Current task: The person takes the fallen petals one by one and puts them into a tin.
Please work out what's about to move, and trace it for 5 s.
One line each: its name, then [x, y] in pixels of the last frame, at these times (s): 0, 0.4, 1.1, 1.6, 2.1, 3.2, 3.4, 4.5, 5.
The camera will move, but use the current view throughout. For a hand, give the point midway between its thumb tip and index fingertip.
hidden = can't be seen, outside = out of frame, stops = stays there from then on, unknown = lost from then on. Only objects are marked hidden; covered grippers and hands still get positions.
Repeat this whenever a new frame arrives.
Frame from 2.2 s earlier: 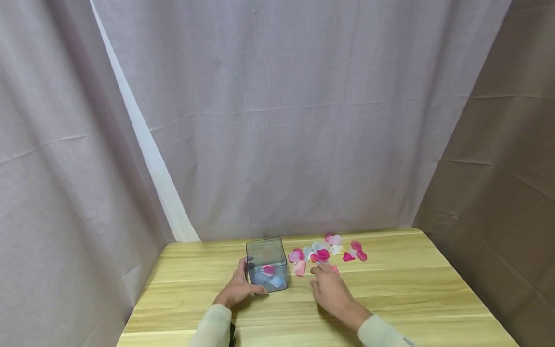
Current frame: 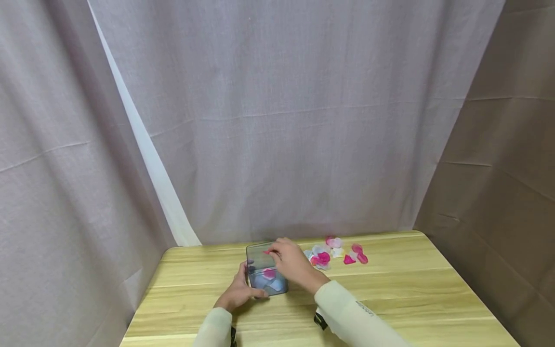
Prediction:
light pink petal: [301, 269] [301, 269] [301, 269] [301, 269] [301, 269] [301, 269] [301, 269] [300, 268] [307, 252]
right hand: [278, 252] [268, 254] [268, 257] [267, 256] [268, 255] [296, 316] [302, 305] [314, 267] [320, 248]

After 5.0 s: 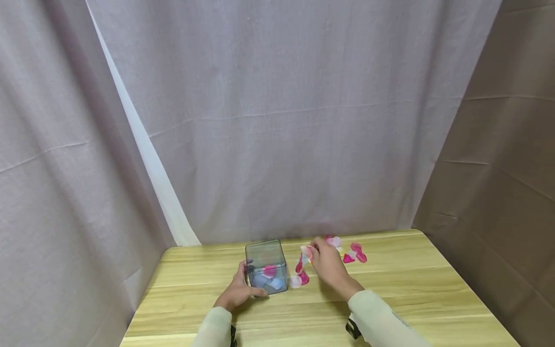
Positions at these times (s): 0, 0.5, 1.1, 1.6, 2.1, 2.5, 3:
light pink petal: [307, 252] [305, 253] [304, 265] [313, 259] [314, 261] [313, 258] [304, 250]
right hand: [320, 247] [319, 252] [319, 260] [321, 257] [321, 262] [323, 262] [308, 251]

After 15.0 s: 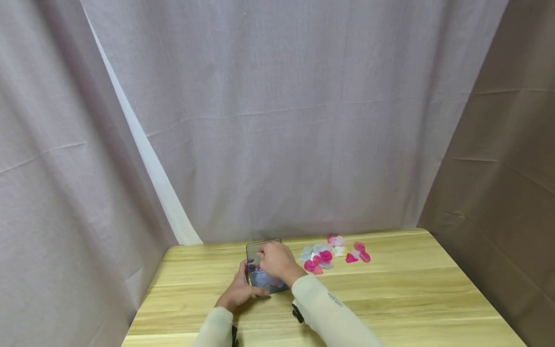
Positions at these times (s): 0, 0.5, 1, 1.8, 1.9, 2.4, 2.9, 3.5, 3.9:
magenta petal: [326, 255] [326, 255] [326, 255] [326, 255] [326, 255] [323, 255] [326, 253] [324, 246] [313, 245]
right hand: [267, 254] [267, 254] [267, 250] [296, 278] [301, 281] [330, 256] [332, 256] [336, 243] [325, 242]

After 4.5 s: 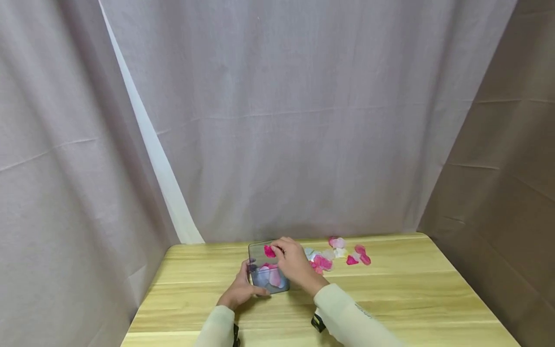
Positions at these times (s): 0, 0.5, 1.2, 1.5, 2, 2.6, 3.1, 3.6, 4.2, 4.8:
magenta petal: [270, 252] [261, 256] [253, 267] stops
right hand: [280, 246] [272, 252] [270, 249] [270, 250] [269, 251] [303, 287] [330, 264] [334, 265] [336, 265] [341, 256]

